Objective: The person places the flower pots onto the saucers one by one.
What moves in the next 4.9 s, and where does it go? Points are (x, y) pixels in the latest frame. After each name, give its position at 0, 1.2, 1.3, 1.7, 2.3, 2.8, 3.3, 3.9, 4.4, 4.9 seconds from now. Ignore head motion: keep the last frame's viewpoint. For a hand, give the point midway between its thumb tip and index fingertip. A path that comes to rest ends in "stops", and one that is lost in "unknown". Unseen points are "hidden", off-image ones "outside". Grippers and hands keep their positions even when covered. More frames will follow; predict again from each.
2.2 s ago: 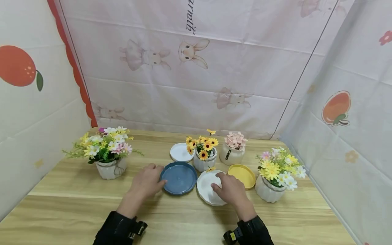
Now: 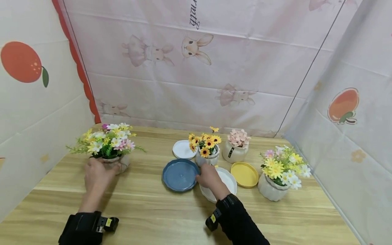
blue saucer: (181, 175) (180, 175) (180, 175) (179, 174) (177, 175) (177, 171) (166, 172) (150, 174) (145, 172) (142, 171)
left hand: (107, 164) (108, 152) stops
right hand: (196, 177) (197, 171) (196, 171) (193, 169) (193, 172) (193, 170) (182, 171) (166, 173) (160, 174) (157, 173)

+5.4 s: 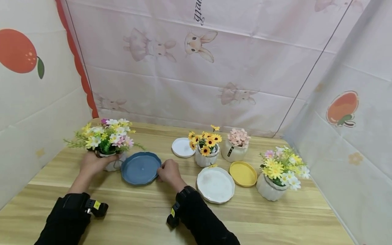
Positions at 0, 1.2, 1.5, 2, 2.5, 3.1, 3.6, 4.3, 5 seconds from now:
white pot of mixed daisies with a purple flower: (108, 145) (103, 143) (103, 140) (115, 141) (131, 148) (139, 150) (138, 152) (137, 153) (126, 150)
blue saucer: (141, 168) (140, 169) (140, 169) (141, 169) (142, 170) (141, 171) (141, 171) (141, 170) (132, 169)
left hand: (106, 150) (100, 150) (100, 147) (112, 146) (127, 150) (135, 153) (135, 155) (134, 155) (124, 154)
right hand: (157, 173) (156, 172) (156, 172) (156, 171) (157, 168) (157, 170) (160, 171) (155, 170) (147, 168)

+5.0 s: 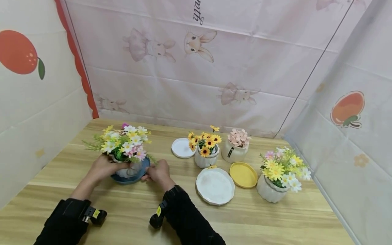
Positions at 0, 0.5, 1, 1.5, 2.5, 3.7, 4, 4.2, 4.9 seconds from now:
left hand: (122, 155) (119, 154) (119, 154) (119, 155) (112, 169) (127, 181) (137, 179) (142, 179) (155, 173)
right hand: (146, 169) (143, 169) (142, 170) (141, 170) (148, 176) (174, 177) (181, 176) (185, 177) (199, 173)

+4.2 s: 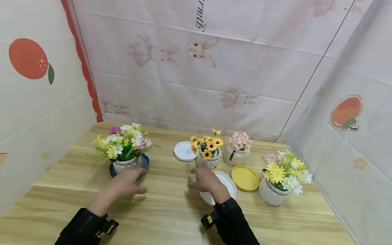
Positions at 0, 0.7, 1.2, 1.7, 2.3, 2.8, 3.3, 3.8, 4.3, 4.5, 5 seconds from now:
left hand: (145, 180) (158, 175) (165, 170) (172, 166) (171, 161) (174, 156) (174, 156) (175, 155) (172, 153) (171, 154) (166, 152)
right hand: (187, 179) (201, 175) (211, 165) (214, 158) (207, 152) stops

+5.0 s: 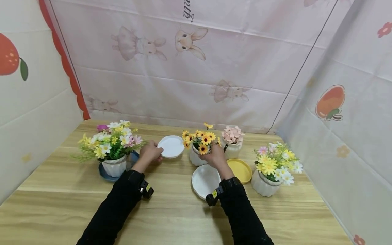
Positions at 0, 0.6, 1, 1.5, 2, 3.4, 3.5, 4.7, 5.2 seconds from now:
small white saucer: (171, 147) (167, 154) (165, 157) (163, 160) (163, 159) (163, 160) (164, 159) (162, 164) (162, 164)
white pot of small sunflowers: (200, 147) (201, 147) (201, 147) (201, 147) (201, 146) (189, 145) (187, 145) (162, 150) (161, 151)
left hand: (158, 149) (154, 155) (151, 158) (149, 161) (149, 162) (147, 160) (148, 160) stops
right hand: (203, 148) (203, 148) (203, 147) (202, 148) (201, 147) (187, 144) (186, 144) (163, 149) (163, 149)

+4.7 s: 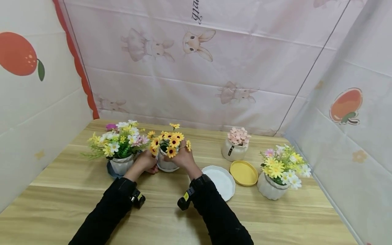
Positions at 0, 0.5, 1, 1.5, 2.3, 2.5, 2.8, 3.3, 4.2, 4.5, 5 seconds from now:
left hand: (154, 161) (154, 163) (153, 161) (153, 161) (158, 163) (159, 165) (158, 173) (158, 178) (188, 177) (192, 179) (194, 174)
right hand: (169, 149) (169, 149) (168, 147) (169, 145) (179, 164) (181, 164) (182, 167) (184, 169) (212, 164) (218, 161) (234, 156)

